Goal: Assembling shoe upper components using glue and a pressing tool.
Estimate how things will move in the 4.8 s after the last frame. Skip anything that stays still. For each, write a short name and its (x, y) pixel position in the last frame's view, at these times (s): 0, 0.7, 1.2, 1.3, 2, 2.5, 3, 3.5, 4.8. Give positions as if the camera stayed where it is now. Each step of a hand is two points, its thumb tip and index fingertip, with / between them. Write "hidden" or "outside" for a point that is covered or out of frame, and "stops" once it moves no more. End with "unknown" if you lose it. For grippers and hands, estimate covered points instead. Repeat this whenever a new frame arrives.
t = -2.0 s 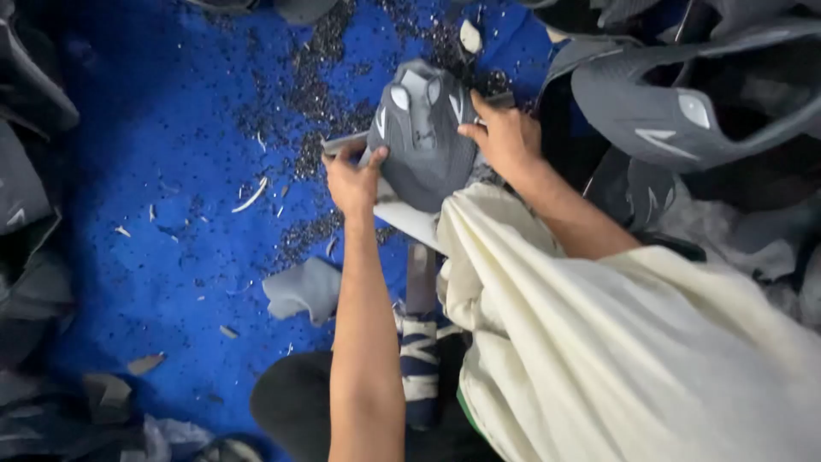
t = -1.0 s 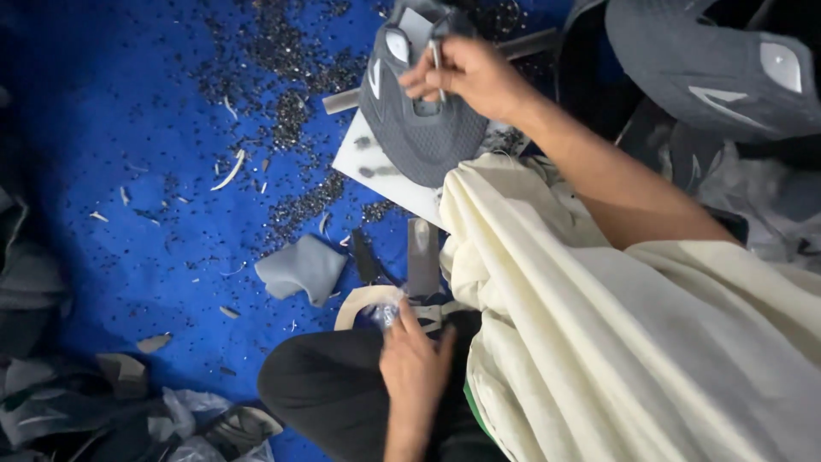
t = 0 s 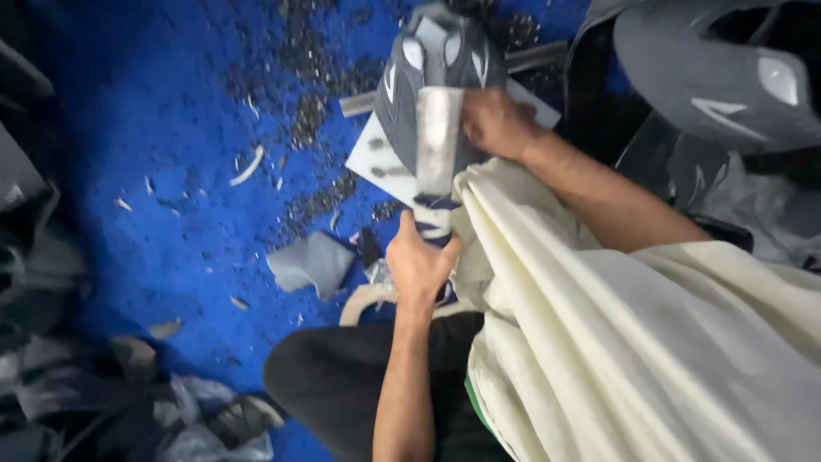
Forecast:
flat metal bar with cloth-wrapped handle: (435, 193) (369, 365) (288, 184) (300, 378) (369, 327) (269, 363) (387, 197) (318, 392) (398, 173)
small metal hole punch: (444, 84) (447, 80) (455, 43) (456, 47) (456, 51) (458, 27) (437, 54) (417, 78) (414, 69)
left hand: (454, 236)/(424, 216) (465, 263)/(415, 243) (439, 264)/(391, 257) (438, 287)/(369, 281) (448, 229)/(413, 225) (434, 266)/(360, 255) (436, 232)/(404, 223) (400, 307)/(325, 299) (424, 204)/(394, 196)
right hand: (462, 117)/(446, 110) (442, 93)/(441, 96) (447, 44)/(440, 51) (449, 50)/(444, 59) (446, 56)/(442, 54) (449, 9)/(449, 18) unknown

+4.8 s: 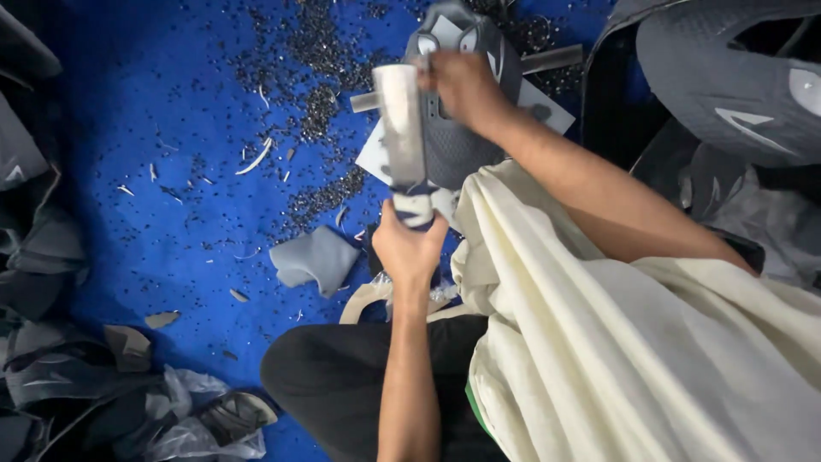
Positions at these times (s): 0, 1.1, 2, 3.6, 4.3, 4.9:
gray shoe upper with white logos: (459, 103) (459, 103) outside hidden hidden hidden
gray shoe upper with white logos: hidden hidden hidden outside (431, 100) (444, 106)
flat metal bar with cloth-wrapped handle: (408, 173) (388, 188) (433, 312) stops
small metal hole punch: (427, 69) (430, 53) (475, 180) hidden hidden (482, 124)
left hand: (434, 204)/(403, 196) (436, 192)/(405, 176) outside (389, 5)/outside (447, 206)/(452, 171) (444, 317)/(398, 282)
right hand: (426, 65)/(412, 63) (431, 42)/(422, 36) (468, 172)/(466, 188) unknown

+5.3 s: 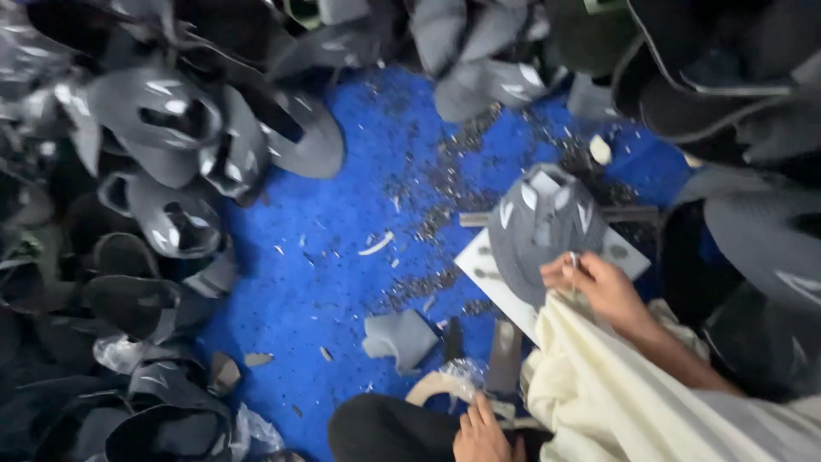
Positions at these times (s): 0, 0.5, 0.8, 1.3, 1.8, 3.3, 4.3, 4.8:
flat metal bar with cloth-wrapped handle: (502, 385) (510, 420) (498, 426) (454, 448) (439, 311) (528, 295) (441, 320) (500, 321)
small metal hole punch: (573, 266) (586, 226) (564, 237) (556, 264) (564, 234) (573, 214) (533, 229) (531, 239)
left hand: (517, 443)/(473, 391) (525, 459)/(484, 405) outside/(483, 424) (510, 412)/(491, 385) (527, 385)/(495, 365) (549, 341)/(522, 321) (510, 381)/(480, 363) (520, 358)/(498, 346)
right hand: (567, 268)/(555, 269) (579, 227)/(575, 223) (555, 246)/(551, 243) (553, 263)/(540, 254) (559, 230)/(554, 234) (563, 212)/(552, 208) (523, 232)/(521, 234) (522, 241)/(514, 238)

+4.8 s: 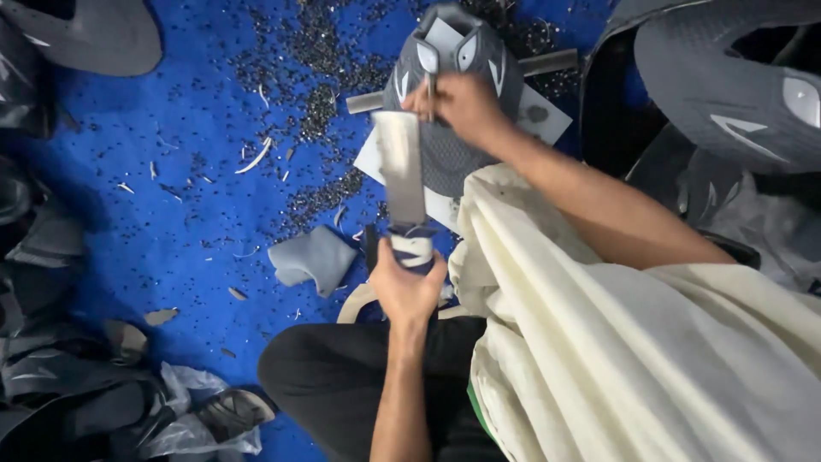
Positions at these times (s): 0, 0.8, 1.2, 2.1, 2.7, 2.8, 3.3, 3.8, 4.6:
gray shoe upper with white logos: (454, 100) (454, 100) (454, 100) (454, 100) (454, 100) (475, 58) hidden hidden hidden
gray shoe upper with white logos: hidden hidden hidden hidden hidden hidden hidden (412, 165) (446, 88)
flat metal bar with cloth-wrapped handle: (407, 208) (260, 333) (384, 184) (343, 354) (432, 326) stops
small metal hole punch: (431, 94) (435, 49) (440, 31) (438, 26) (584, 56) (609, 43) hidden hidden hidden
left hand: (436, 243)/(410, 236) (416, 265)/(369, 264) (436, 234)/(402, 227) (419, 251)/(398, 227) (410, 153)/(371, 134) (429, 62)/(393, 52) (355, 208)/(371, 196) (382, 177)/(371, 158) (426, 163)/(445, 124)
right hand: (420, 100)/(411, 97) (424, 52)/(420, 54) (430, 34)/(424, 36) (433, 32)/(429, 27) (561, 64)/(552, 58) (581, 46)/(571, 42) outside (460, 172)/(476, 140) (508, 134)/(473, 106)

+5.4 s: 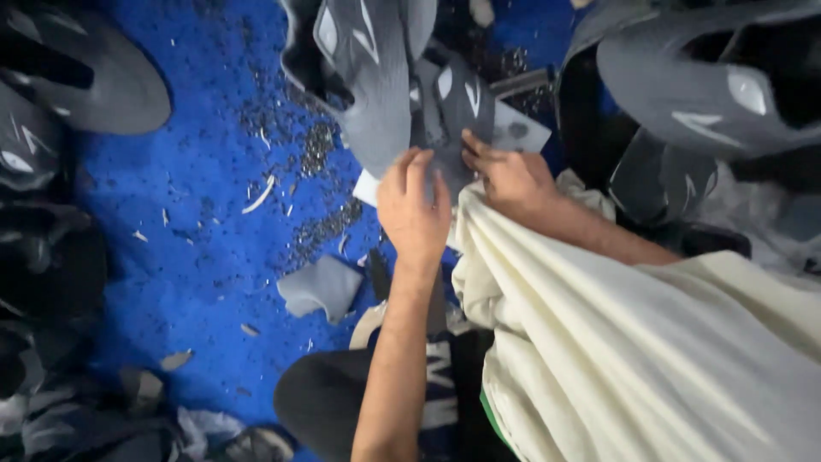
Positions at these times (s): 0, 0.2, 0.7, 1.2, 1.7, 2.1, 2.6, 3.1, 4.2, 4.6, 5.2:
gray shoe upper with white logos: (372, 71) (382, 46) (332, 106) stops
gray shoe upper with black lining: (308, 71) (318, 65) (232, 109) stops
flat metal bar with cloth-wrapped handle: (439, 357) (439, 357) (439, 357) (427, 338) (415, 271) (362, 243) (435, 194) (372, 342) (302, 383) (400, 221) (396, 281)
small metal hole punch: hidden hidden (487, 100) (449, 106) (444, 136) (450, 88) (444, 89) (439, 90) (438, 51) (450, 49) (405, 147)
left hand: (442, 176)/(436, 152) (430, 102)/(429, 62) (397, 285)/(371, 265) (450, 358)/(412, 315) (449, 256)/(411, 247) (436, 285)/(400, 277) (453, 240)/(426, 233) (434, 248)/(405, 247) (422, 274)/(362, 266) (437, 249)/(412, 241) (424, 262)/(395, 262)
right hand: (489, 177)/(465, 155) (494, 175)/(468, 157) (474, 105)/(463, 94) (442, 111)/(437, 115) (444, 137)/(428, 130) (444, 78)/(439, 85) (455, 113)/(435, 105) (434, 100)/(432, 106) (428, 49)/(429, 60) (448, 35)/(438, 45) (405, 141)/(394, 139)

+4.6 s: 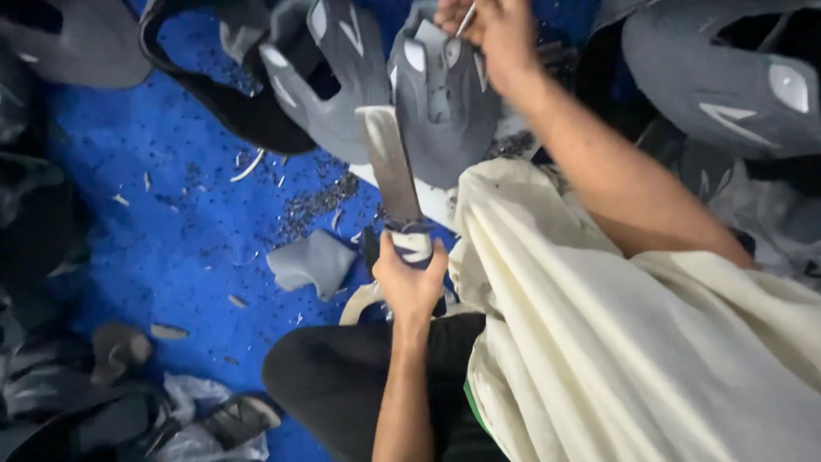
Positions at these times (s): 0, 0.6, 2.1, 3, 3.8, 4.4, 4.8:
gray shoe upper with white logos: (444, 103) (444, 103) (444, 103) (444, 103) (417, 58) (573, 124) (424, 261)
gray shoe upper with white logos: (328, 80) (328, 80) (328, 80) (328, 80) (311, 26) (396, 131) (342, 162)
flat metal bar with cloth-wrapped handle: (402, 205) (392, 270) (324, 386) (398, 171) (419, 349) stops
small metal hole punch: (466, 21) (411, 126) (421, 40) (435, 24) (484, 1) (504, 58) (523, 109)
left hand: (440, 238)/(413, 228) (426, 252)/(395, 251) (409, 267)/(365, 268) (430, 228)/(404, 216) (379, 70)/(325, 36) (433, 209)/(418, 164) (384, 231)/(355, 179)
right hand: (465, 4)/(454, 14) (411, 120)/(399, 117) (411, 41)/(411, 47) (416, 33)/(411, 32) (453, 28)/(460, 7) (639, 78)/(688, 32) (482, 120)/(490, 65)

